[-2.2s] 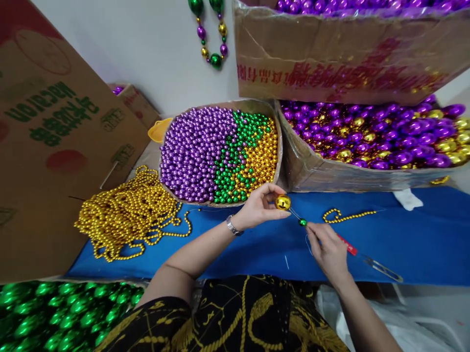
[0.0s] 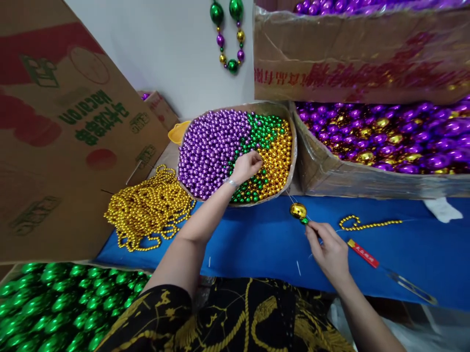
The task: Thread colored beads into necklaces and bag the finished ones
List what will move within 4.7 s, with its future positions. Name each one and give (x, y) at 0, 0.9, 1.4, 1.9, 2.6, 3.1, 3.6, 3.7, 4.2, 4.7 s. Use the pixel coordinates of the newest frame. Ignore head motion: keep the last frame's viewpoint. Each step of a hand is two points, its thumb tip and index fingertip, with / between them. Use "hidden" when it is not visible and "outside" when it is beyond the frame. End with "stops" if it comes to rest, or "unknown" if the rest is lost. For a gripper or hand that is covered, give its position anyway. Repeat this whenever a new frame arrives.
long beading needle: (292, 200) (274, 206) (269, 231) (256, 224) (245, 231) (263, 227) (264, 232) (266, 232) (275, 235) (276, 234)
large gold bead: (298, 211) (282, 215) (279, 229) (276, 242) (278, 246) (280, 250) stops
small green bead: (304, 221) (291, 225) hidden hidden hidden hidden hidden hidden hidden hidden
small purple bead: hidden (265, 199) hidden hidden (260, 244) (269, 253) (279, 261) (280, 261) stops
large green bead: hidden hidden hidden hidden (201, 218) (233, 220) (234, 217) (241, 221) (255, 226) (258, 224)
left hand: (262, 163)/(263, 161) (269, 202)/(267, 195) (265, 233)/(268, 231) (145, 295)/(138, 300) (188, 214)/(201, 201) (238, 230)/(234, 204) (246, 228)/(239, 205) (253, 236)/(249, 213) (262, 242)/(252, 203) (267, 243)/(255, 203)
right hand: (308, 229)/(305, 225) (296, 236)/(292, 230) (276, 238)/(270, 229) (275, 235)/(270, 229) (268, 251)/(260, 243) (283, 249)/(278, 241) (285, 251)/(279, 243) (283, 249)/(278, 241) (283, 247)/(277, 242) (285, 246)/(278, 240)

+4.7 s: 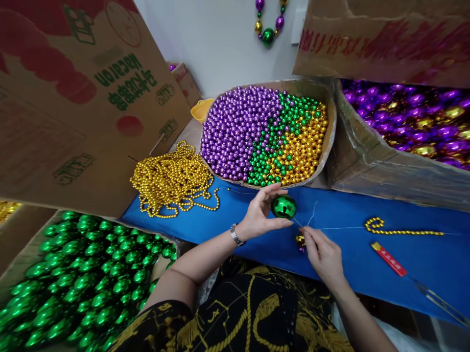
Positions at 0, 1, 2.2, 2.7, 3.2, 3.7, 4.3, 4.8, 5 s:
long beading needle: (297, 222) (322, 191) (309, 209) (336, 203) (353, 195) (343, 192) (313, 199) (313, 203) (311, 205)
large gold bead: (300, 240) (315, 234) hidden (330, 211) (333, 211) (332, 211) stops
small green bead: hidden (307, 229) hidden (343, 213) (345, 210) (342, 211) (337, 210) stops
small purple bead: (302, 248) (331, 236) hidden hidden hidden hidden hidden hidden hidden
large green bead: (283, 207) (320, 212) (309, 215) (303, 221) (305, 224) (317, 223) (311, 225) stops
small gold bead: hidden (309, 163) (295, 210) hidden hidden hidden (312, 238) stops
large purple bead: hidden hidden hidden hidden hidden (345, 155) (301, 169) (306, 182) (302, 187)
left hand: (292, 227)/(282, 186) (321, 158)/(322, 158) (305, 201)/(310, 200) (383, 180)/(377, 183) (385, 137)/(393, 131) (346, 150)/(348, 147) (304, 177)/(315, 162) (308, 194)/(317, 183) (305, 192)/(305, 165)
right hand: (306, 235)/(299, 229) (337, 230)/(331, 227) (342, 228)/(338, 214) (340, 215)/(328, 210) (350, 222)/(343, 206) (349, 229)/(347, 214) (329, 233)/(322, 218) (325, 230)/(318, 213) (322, 229)/(315, 214)

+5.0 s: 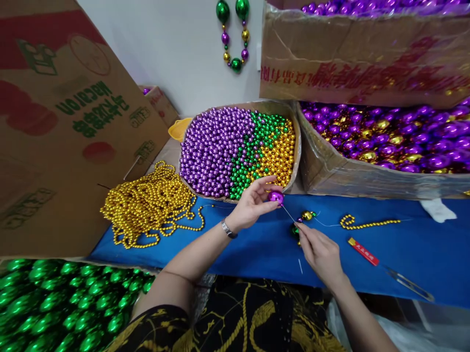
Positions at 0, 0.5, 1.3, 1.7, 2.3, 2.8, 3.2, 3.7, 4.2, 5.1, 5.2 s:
long beading needle: (289, 213) (287, 217) (289, 201) (287, 200) (289, 202) (321, 198) (326, 197) (297, 195) (295, 205) (286, 207) (286, 208)
large purple bead: (276, 198) (273, 202) (297, 216) (296, 215) (300, 216) (329, 218) (335, 217) (311, 218) (304, 219) (295, 221) (295, 221)
small green bead: hidden hidden hidden (276, 178) (282, 183) (326, 209) (331, 209) (305, 207) (298, 211) (288, 212) (288, 212)
large gold bead: hidden hidden hidden hidden hidden hidden (385, 149) (289, 177) (292, 195) (278, 197) (278, 198)
left hand: (279, 204)/(277, 179) (278, 214)/(275, 185) (270, 178)/(274, 180) (276, 177)/(279, 175) (285, 187)/(283, 181) (384, 156)/(394, 146) (383, 158)/(394, 153) (292, 183)/(293, 171) (296, 208)/(296, 186) (284, 208)/(280, 190) (284, 208)/(280, 191)
right hand: (300, 235)/(293, 222) (297, 233)/(293, 225) (303, 231)/(300, 224) (303, 230)/(299, 223) (306, 232)/(303, 222) (332, 230)/(325, 222) (339, 231)/(333, 224) (318, 233)/(314, 225) (309, 229)/(307, 227) (301, 232)/(298, 228) (301, 232)/(298, 229)

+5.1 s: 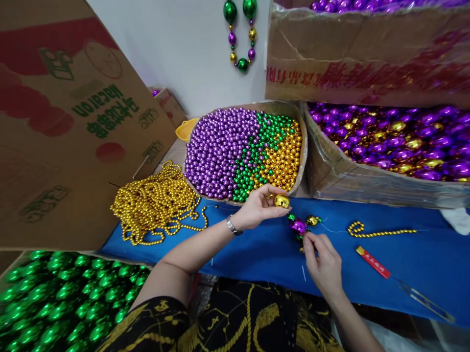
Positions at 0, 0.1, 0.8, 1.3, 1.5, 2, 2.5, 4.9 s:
long beading needle: (289, 212) (290, 212) hidden hidden hidden hidden hidden (320, 218)
small purple bead: hidden hidden hidden hidden hidden hidden (306, 226) (295, 215)
large green bead: (300, 234) (300, 234) (300, 234) (300, 234) (300, 234) (299, 234) (299, 233) (284, 210)
large purple bead: (299, 227) (299, 227) (308, 226) (302, 226) (297, 224) (293, 227) (285, 240) (267, 209)
small green bead: (292, 217) (292, 217) (306, 218) (298, 217) (292, 215) (286, 216) (280, 235) hidden
large gold bead: (281, 202) (281, 203) (305, 207) (293, 205) (286, 203) (278, 205) (275, 228) (268, 221)
small purple bead: hidden hidden hidden hidden (265, 176) (270, 191) (274, 224) (279, 225)
left hand: (288, 214)/(283, 195) (287, 214)/(283, 195) (258, 169)/(261, 165) (256, 165)/(255, 166) (265, 172)/(268, 172) (271, 191)/(268, 187) (273, 219)/(273, 219) (138, 261)/(126, 266)
right hand: (305, 239)/(302, 235) (305, 239)/(301, 235) (306, 236)/(304, 235) (305, 238)/(302, 236) (303, 239)/(299, 236) (301, 241)/(296, 237) (295, 246)/(291, 236) (324, 252)/(314, 243)

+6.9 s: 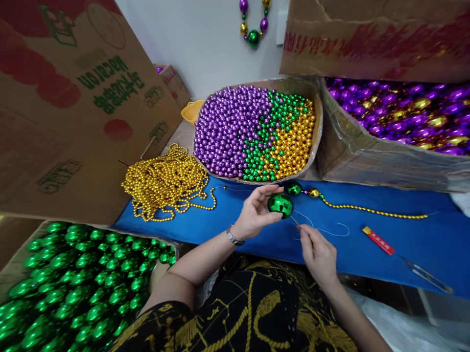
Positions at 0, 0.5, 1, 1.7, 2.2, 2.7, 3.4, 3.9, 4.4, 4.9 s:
long beading needle: (295, 220) (296, 220) (287, 207) (314, 190) (304, 194) (301, 196) (322, 193) (340, 190) (354, 189) (331, 198)
large green bead: (280, 205) (281, 206) (299, 217) (318, 211) (310, 209) (308, 211) (303, 215) (323, 215) (326, 215) (321, 214)
small gold bead: hidden hidden hidden hidden (300, 176) (301, 185) (311, 210) (336, 222) (334, 223) (333, 224)
left hand: (283, 218)/(276, 189) (285, 220)/(281, 193) (295, 194)/(300, 178) (305, 152)/(306, 151) (302, 175)/(301, 171) (307, 192)/(304, 181) (312, 207)/(310, 206) (424, 151)/(415, 162) (409, 132)/(414, 122) (291, 183)/(291, 169)
right hand: (302, 233)/(296, 226) (302, 232)/(295, 227) (312, 225)/(307, 226) (330, 228)/(324, 227) (325, 228)/(318, 225) (321, 229)/(317, 224) (317, 227)/(313, 216) (340, 209)/(327, 204) (352, 213)/(344, 201) (338, 225)/(330, 216)

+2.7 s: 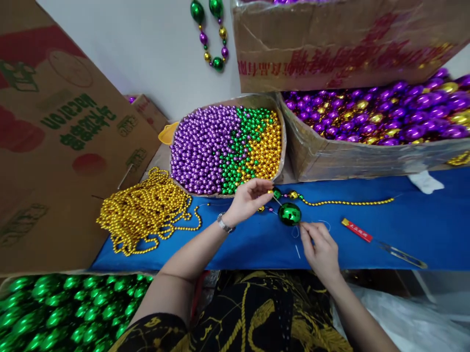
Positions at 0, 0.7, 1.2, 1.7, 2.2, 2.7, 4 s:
long beading needle: (278, 201) (294, 195) (308, 190) (319, 187) (302, 199) (273, 215) (274, 222)
large green bead: (289, 214) (287, 219) (301, 216) stops
small gold bead: (270, 193) (287, 214) (309, 221) (308, 222) (307, 224) hidden hidden
large purple bead: hidden hidden hidden hidden (253, 189) (241, 202) (258, 213)
left hand: (276, 198)/(273, 188) (286, 211)/(286, 210) (349, 151)/(349, 159) (354, 131)/(357, 121) (259, 192)/(259, 179) (243, 203)/(248, 192) (263, 224)/(263, 206)
right hand: (300, 230)/(296, 226) (299, 228)/(294, 218) (310, 208)/(299, 205) (321, 210)/(313, 200) (312, 224)/(304, 216) (292, 232)/(284, 224) (285, 233)/(277, 229)

